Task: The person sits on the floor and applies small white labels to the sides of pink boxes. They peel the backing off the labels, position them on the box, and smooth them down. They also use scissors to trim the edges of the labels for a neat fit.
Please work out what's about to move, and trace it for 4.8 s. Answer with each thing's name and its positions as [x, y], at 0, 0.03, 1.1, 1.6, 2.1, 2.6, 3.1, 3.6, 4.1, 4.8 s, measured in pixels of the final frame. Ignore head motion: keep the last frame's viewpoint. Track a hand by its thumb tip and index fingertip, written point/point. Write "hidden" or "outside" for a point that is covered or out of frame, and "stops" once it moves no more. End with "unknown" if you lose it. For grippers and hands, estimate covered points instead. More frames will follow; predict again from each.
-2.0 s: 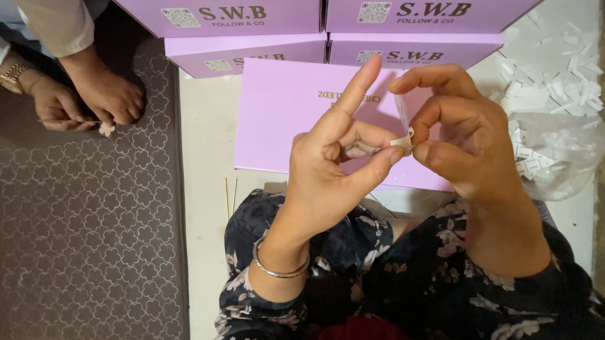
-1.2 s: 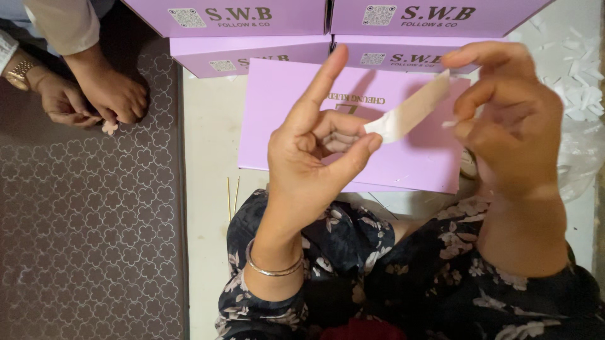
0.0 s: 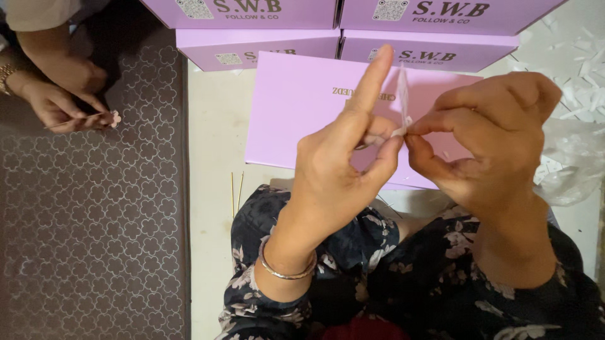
white adhesive label strip: [404, 106] [402, 106] [401, 119] [421, 115] [425, 125] [421, 109] [413, 113] [383, 99] [378, 100] [423, 119]
left hand: [394, 137]/[378, 61] [394, 137]/[380, 62] [397, 143]/[390, 61] [401, 134]/[391, 67] [406, 154]/[402, 66] [395, 152]/[381, 54] [397, 140]/[376, 52] [389, 138]/[400, 74] [388, 135]/[399, 74] [395, 145]/[394, 60]
right hand: [413, 133]/[422, 131] [413, 133]/[422, 132] [424, 139]/[429, 136] [436, 125]/[439, 121] [443, 131]/[450, 127] [436, 129]/[448, 129] [416, 139]/[426, 130] [412, 134]/[423, 132] [407, 130]/[415, 129] [429, 123]/[436, 127]

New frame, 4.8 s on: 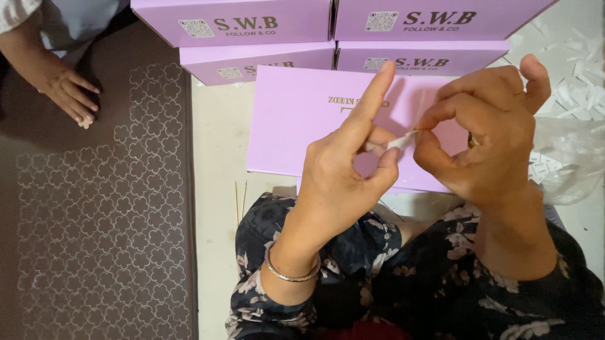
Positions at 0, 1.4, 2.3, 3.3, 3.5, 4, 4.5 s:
white adhesive label strip: [416, 125] [456, 104] [411, 99] [388, 122] [293, 66] [299, 78] [341, 93]
left hand: [390, 151]/[383, 71] [394, 153]/[380, 82] [391, 137]/[362, 68] [361, 137]/[353, 68] [291, 108]/[253, 57] [289, 100]/[253, 52] [334, 115]/[304, 53]
right hand: [424, 129]/[431, 132] [465, 106]/[513, 56] [406, 136]/[446, 78] unknown

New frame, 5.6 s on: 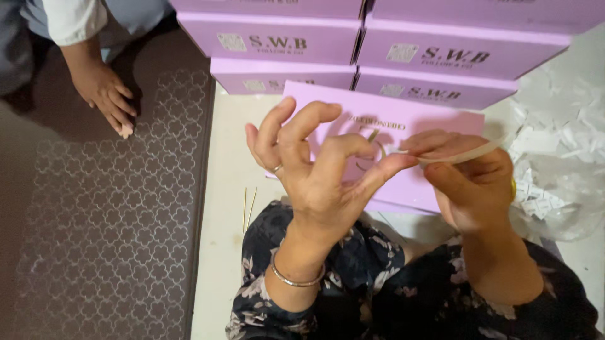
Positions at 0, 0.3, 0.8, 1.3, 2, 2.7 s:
white adhesive label strip: [458, 157] [428, 178] [444, 173] [447, 149] [408, 154] [453, 169]
left hand: [412, 156]/[367, 147] [392, 189]/[377, 165] [378, 174]/[380, 163] [398, 161]/[394, 156] [403, 157]/[397, 145] [396, 146]/[398, 147]
right hand: [432, 172]/[430, 165] [423, 190]/[415, 187] [449, 172]/[435, 170] [434, 163]/[429, 153] [405, 174]/[420, 163] [424, 172]/[425, 161]

